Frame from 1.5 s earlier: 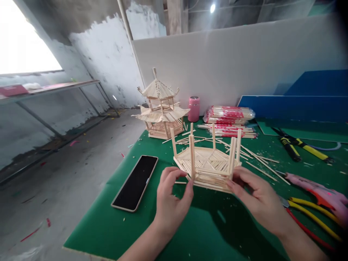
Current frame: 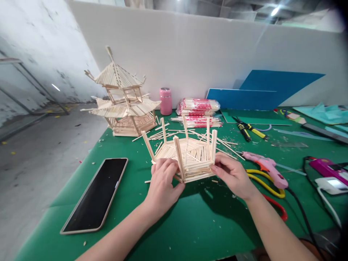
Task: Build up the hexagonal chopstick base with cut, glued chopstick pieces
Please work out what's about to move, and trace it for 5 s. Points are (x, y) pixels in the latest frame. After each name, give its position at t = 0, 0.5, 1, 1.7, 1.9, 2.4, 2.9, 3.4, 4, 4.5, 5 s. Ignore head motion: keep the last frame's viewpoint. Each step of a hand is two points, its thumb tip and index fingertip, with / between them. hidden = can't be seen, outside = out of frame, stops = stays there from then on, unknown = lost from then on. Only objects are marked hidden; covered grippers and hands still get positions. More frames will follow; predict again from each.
left hand: (177, 180)/(181, 178) (177, 179)/(182, 179) (180, 178)/(183, 179) (185, 176)/(187, 178) (185, 175)/(187, 179) (185, 176)/(186, 180) (185, 176)/(187, 180) (185, 176)/(186, 181) (184, 176)/(186, 180) (183, 177)/(185, 180) (175, 174)/(179, 177)
right hand: (213, 167)/(213, 172) (212, 167)/(210, 167) (218, 170)/(220, 164) (198, 174)/(196, 175) (195, 172)/(195, 173) (193, 173)/(194, 174) (194, 172)/(194, 176) (195, 175)/(195, 174) (197, 175)/(195, 175) (193, 173)/(191, 176) (231, 174)/(228, 173)

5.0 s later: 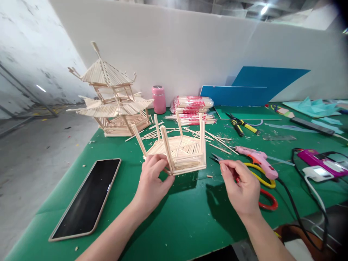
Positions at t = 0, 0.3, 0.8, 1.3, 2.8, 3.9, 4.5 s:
hexagonal chopstick base with posts: (176, 152) (178, 149) (178, 156) (179, 158) (178, 155) stops
short cut chopstick piece: (209, 176) (209, 176) hidden hidden (200, 185) (210, 235) (208, 230)
left hand: (169, 172)/(172, 174) (168, 164)/(172, 162) (170, 178)/(175, 178) (173, 183)/(176, 176) (165, 204)/(169, 202) (212, 232)/(213, 250) (210, 221)/(205, 236)
right hand: (223, 168)/(221, 167) (228, 170)/(225, 166) (212, 177)/(210, 179) (224, 185)/(221, 184) (205, 183)/(203, 187) (216, 241)/(215, 245) (214, 237)/(212, 239)

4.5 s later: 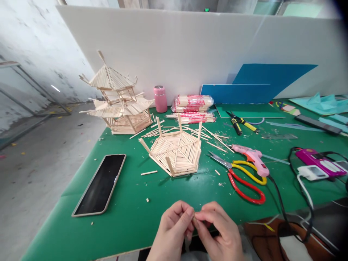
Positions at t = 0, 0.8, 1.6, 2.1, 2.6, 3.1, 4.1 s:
pink hot glue gun: (251, 156) (251, 156) (251, 156) (251, 156) (249, 153) (265, 149) (234, 188)
short cut chopstick piece: (194, 215) (184, 202) (223, 198) (207, 193) (184, 190) (181, 194) hidden
left hand: (195, 208)/(191, 220) (184, 192)/(182, 206) (225, 190)/(220, 200) (210, 190)/(204, 200) (187, 188)/(186, 197) (182, 191)/(181, 200) (218, 210)/(216, 222)
right hand: (199, 222)/(196, 222) (189, 207)/(187, 208) (223, 205)/(219, 190) (241, 178)/(240, 168) (259, 164)/(260, 159) (262, 158)/(265, 159) (216, 218)/(219, 203)

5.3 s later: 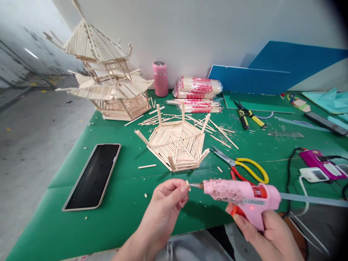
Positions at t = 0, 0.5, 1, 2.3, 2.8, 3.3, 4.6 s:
pink hot glue gun: (246, 197) (245, 195) (247, 198) (246, 198) (247, 202) (260, 192) (261, 157)
short cut chopstick piece: (188, 186) (189, 187) (189, 189) (189, 188) (187, 186) (188, 187) (166, 178)
left hand: (188, 186)/(186, 190) (189, 188)/(187, 194) (189, 190)/(188, 194) (189, 189)/(187, 194) (189, 186)/(186, 193) (187, 186)/(186, 193) (166, 179)/(167, 182)
right hand: (238, 217)/(232, 212) (238, 217)/(234, 212) (238, 218)/(237, 212) (238, 217)/(235, 209) (237, 221)/(242, 227) (246, 212)/(243, 205) (199, 168)/(196, 164)

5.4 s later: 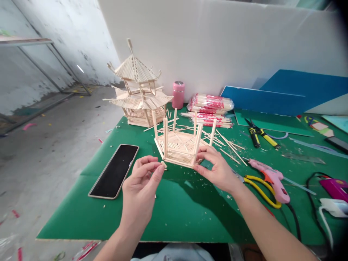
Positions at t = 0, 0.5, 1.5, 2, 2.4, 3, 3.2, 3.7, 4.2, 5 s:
hexagonal chopstick base with posts: (182, 146) (179, 142) (180, 140) (183, 139) (182, 139) (185, 140) stops
short cut chopstick piece: (164, 165) (176, 156) hidden hidden hidden hidden hidden hidden hidden hidden
left hand: (164, 168)/(164, 168) (177, 157)/(178, 156) (180, 154)/(181, 152) (181, 153)/(181, 151) (181, 153)/(181, 152) (180, 153)/(180, 151) (181, 154)/(181, 152) stops
right hand: (195, 167)/(195, 165) (187, 163)/(186, 160) stops

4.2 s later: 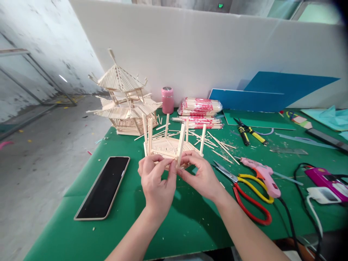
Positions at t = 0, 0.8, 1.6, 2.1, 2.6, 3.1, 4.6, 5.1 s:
left hand: (173, 163)/(173, 163) (174, 165)/(173, 162) (175, 162)/(174, 162) (174, 163)/(174, 163) (174, 163)/(175, 163) (175, 163)/(175, 163) (174, 166)/(171, 163) (171, 170)/(155, 146)
right hand: (177, 171)/(176, 167) (177, 170)/(177, 168) (178, 171)/(177, 169) (178, 171)/(177, 168) (178, 172)/(176, 168) (178, 172)/(176, 168) (178, 171)/(178, 170) (192, 164)/(191, 162)

